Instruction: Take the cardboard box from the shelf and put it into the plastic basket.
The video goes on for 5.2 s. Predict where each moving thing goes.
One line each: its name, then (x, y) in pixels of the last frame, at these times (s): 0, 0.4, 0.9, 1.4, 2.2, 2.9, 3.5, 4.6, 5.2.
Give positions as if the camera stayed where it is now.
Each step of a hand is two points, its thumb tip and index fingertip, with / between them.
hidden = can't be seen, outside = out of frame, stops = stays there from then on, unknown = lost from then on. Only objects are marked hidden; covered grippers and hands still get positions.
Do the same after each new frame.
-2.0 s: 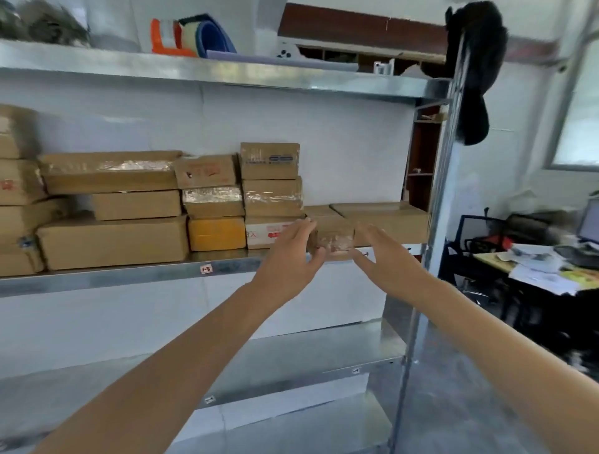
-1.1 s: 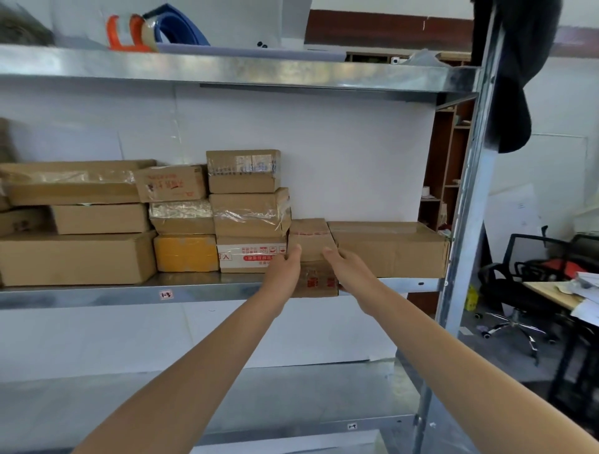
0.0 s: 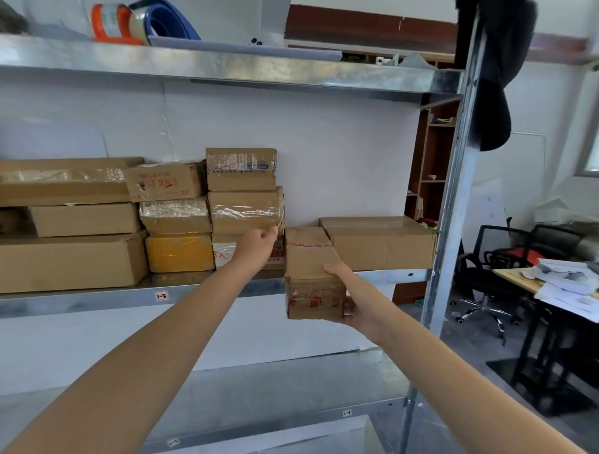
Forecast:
narrow cardboard box with red-printed tape and yellow note: (314, 273) (316, 302) (309, 340) (278, 368) (231, 389) outside outside outside outside
left hand: (274, 225)/(274, 243) (306, 257)/(306, 266) (287, 332)/(279, 315) (273, 364)/(256, 346) (199, 389)/(196, 377) outside/(96, 452) outside unknown
right hand: (322, 266)/(321, 275) (326, 318)/(323, 313) (331, 326)/(327, 330) (283, 355)/(294, 343) (247, 377)/(251, 366) (139, 444)/(143, 427) outside outside outside

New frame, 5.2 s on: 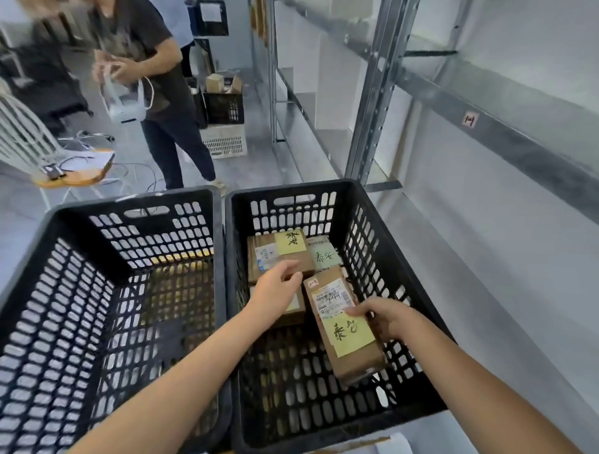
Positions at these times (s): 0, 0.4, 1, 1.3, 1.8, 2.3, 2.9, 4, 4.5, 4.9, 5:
narrow cardboard box with red-printed tape and yellow note: (343, 324) (337, 318) (341, 318) (329, 337) stops
left hand: (299, 272)/(298, 259) (304, 268)/(302, 259) (305, 273)/(303, 259) (316, 257)/(313, 232) (396, 339)/(395, 259) unknown
right hand: (345, 321)/(348, 319) (340, 314)/(342, 313) (344, 285)/(348, 282) (347, 258)/(354, 236) (441, 359)/(477, 302) unknown

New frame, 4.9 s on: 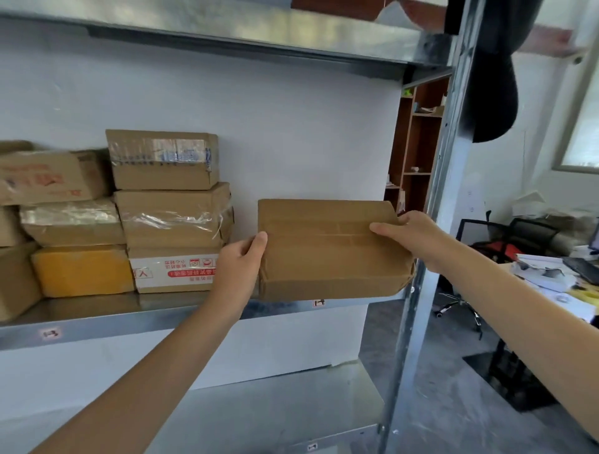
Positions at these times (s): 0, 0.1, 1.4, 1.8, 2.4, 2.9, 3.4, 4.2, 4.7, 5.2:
wide flat cardboard box with blue note and red sticker: (334, 249) (338, 252) outside outside outside outside hidden hidden hidden hidden
left hand: (262, 230)/(271, 259) (263, 230)/(275, 252) outside outside outside outside unknown
right hand: (369, 222)/(377, 225) (375, 227)/(382, 228) (397, 372)/(369, 375) (356, 410)/(344, 407) outside/(269, 436) outside outside unknown

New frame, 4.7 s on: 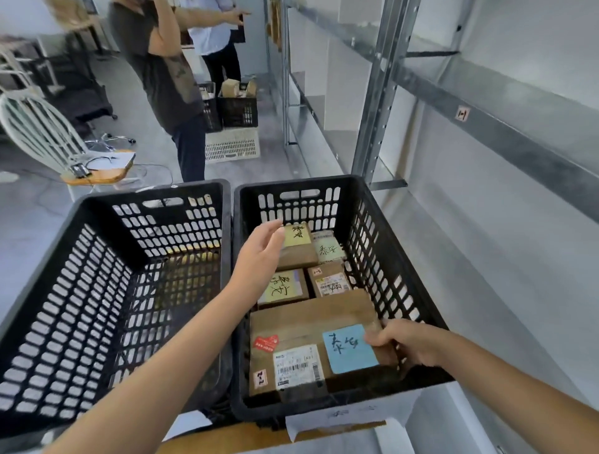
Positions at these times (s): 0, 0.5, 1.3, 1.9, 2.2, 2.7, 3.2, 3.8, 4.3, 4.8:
left hand: (280, 229)/(281, 216) (293, 240)/(291, 228) (338, 251)/(337, 216) outside/(560, 394) unknown
right hand: (363, 343)/(360, 339) (344, 313)/(358, 319) (390, 270)/(400, 244) outside unknown

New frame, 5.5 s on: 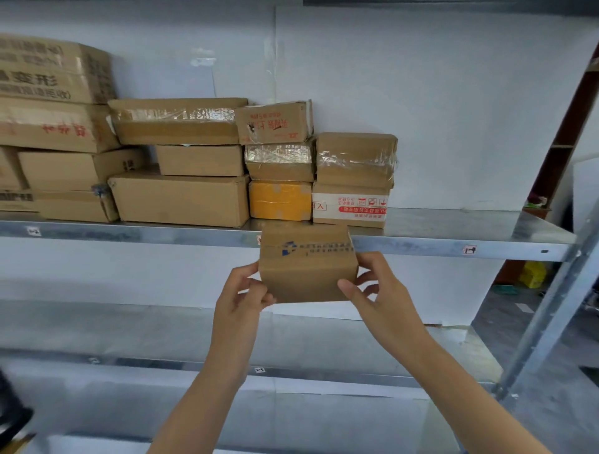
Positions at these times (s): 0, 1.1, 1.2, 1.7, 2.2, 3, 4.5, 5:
small cardboard box with blue print and blue note: (308, 264) (225, 313) (189, 325) outside outside outside outside outside
left hand: (260, 282)/(267, 265) (163, 315)/(175, 310) (130, 322)/(136, 326) outside outside outside outside outside
right hand: (338, 274)/(347, 257) (246, 314)/(254, 294) (209, 322)/(217, 298) outside outside outside outside outside

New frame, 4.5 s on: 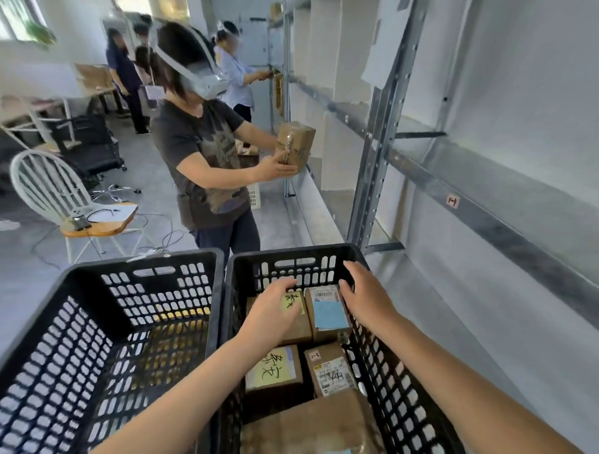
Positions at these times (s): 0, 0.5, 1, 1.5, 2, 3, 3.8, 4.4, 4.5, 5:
left hand: (299, 300)/(296, 277) (372, 331)/(366, 278) outside unknown
right hand: (341, 278)/(345, 258) (405, 329)/(421, 280) outside unknown

